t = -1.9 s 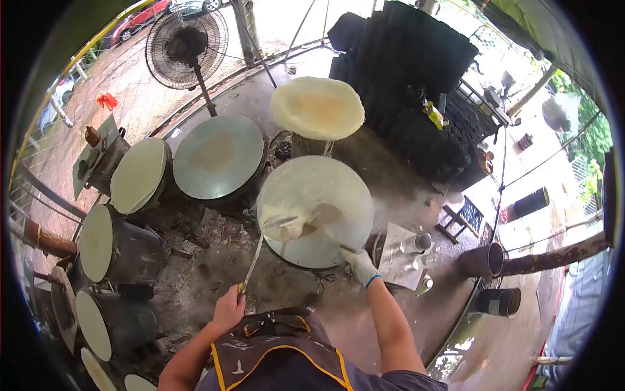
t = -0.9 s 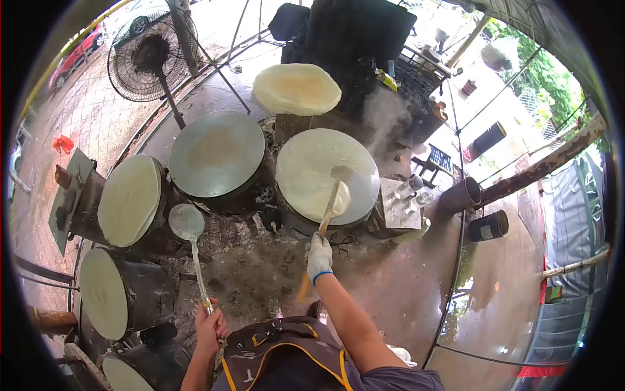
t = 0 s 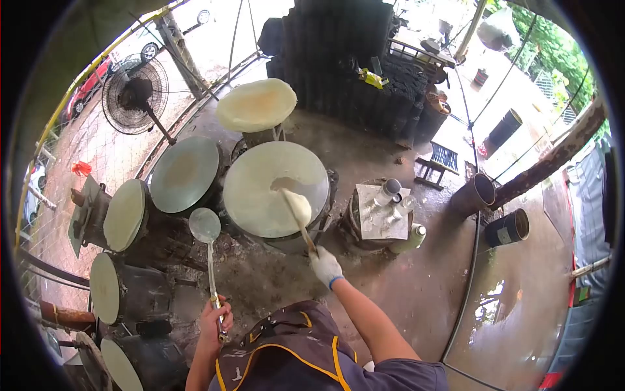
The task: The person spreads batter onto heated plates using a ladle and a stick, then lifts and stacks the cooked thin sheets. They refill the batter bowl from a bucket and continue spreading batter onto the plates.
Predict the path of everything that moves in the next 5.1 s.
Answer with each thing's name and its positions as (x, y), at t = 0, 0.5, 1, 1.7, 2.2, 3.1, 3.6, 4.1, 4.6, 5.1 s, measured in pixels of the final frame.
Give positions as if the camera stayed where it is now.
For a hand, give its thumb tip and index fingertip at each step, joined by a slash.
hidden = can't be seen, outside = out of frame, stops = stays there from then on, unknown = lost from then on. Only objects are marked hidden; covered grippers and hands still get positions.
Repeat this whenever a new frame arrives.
long-handled metal ladle: (211, 268) (213, 260) (212, 251) (232, 254) (255, 226) (164, 158) (172, 156) (158, 154) (147, 161) (134, 181)
flat wooden spreading stick: (306, 236) (318, 197) (300, 215) (309, 195) (284, 236) (233, 182) (193, 171) (184, 168) (175, 167) (173, 162)
left hand: (224, 309)/(222, 299) (223, 302)/(222, 291) (212, 284)/(215, 280) (233, 284)/(233, 285) (263, 251)/(260, 252) (165, 190)/(167, 188) (163, 175)/(166, 171) (148, 175)/(151, 167) (134, 185)/(137, 171) (124, 202)/(126, 191)
right hand: (312, 254)/(313, 252) (322, 217)/(325, 209) (302, 226)/(305, 220) (307, 202)/(308, 199) (294, 249)/(295, 243) (234, 198)/(240, 193) (189, 183)/(197, 179) (179, 172)/(186, 171) (175, 172)/(179, 169) (173, 167)/(178, 165)

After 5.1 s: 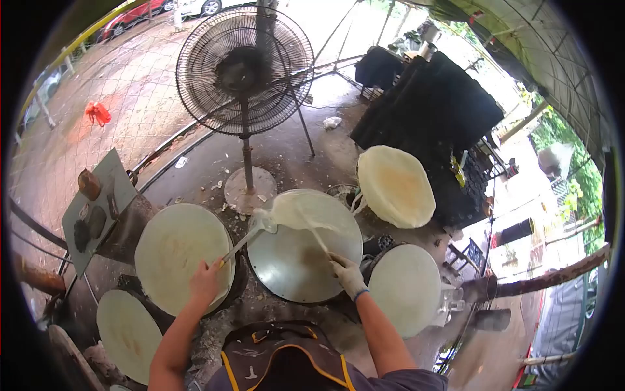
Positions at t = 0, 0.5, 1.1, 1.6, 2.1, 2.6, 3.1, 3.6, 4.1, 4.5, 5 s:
long-handled metal ladle: (239, 245) (237, 243) (211, 311) (231, 332) (234, 339) (188, 362) (186, 368) (246, 372) (296, 369) (276, 354) (264, 345)
flat wooden spreading stick: (323, 246) (321, 236) (341, 259) (341, 225) (343, 280) (276, 327) (292, 330) (329, 328) (354, 303) (368, 277) (353, 291)
left hand: (215, 276)/(221, 259) (245, 293)/(237, 278) (245, 339)/(237, 331) (261, 355)/(253, 348) (260, 366)/(253, 357) outside/(203, 382) outside/(202, 390) outside outside/(307, 388) (290, 386)/(286, 377) (272, 377)/(269, 369)
right hand: (331, 260)/(330, 253) (333, 246)/(329, 239) (344, 253)/(336, 256) (345, 237)/(341, 240) (350, 280)/(343, 276) (274, 325)/(272, 318) (284, 337)/(284, 332) (329, 340)/(327, 333) (358, 318)/(355, 313) (366, 287)/(367, 279) (352, 299)/(351, 290)

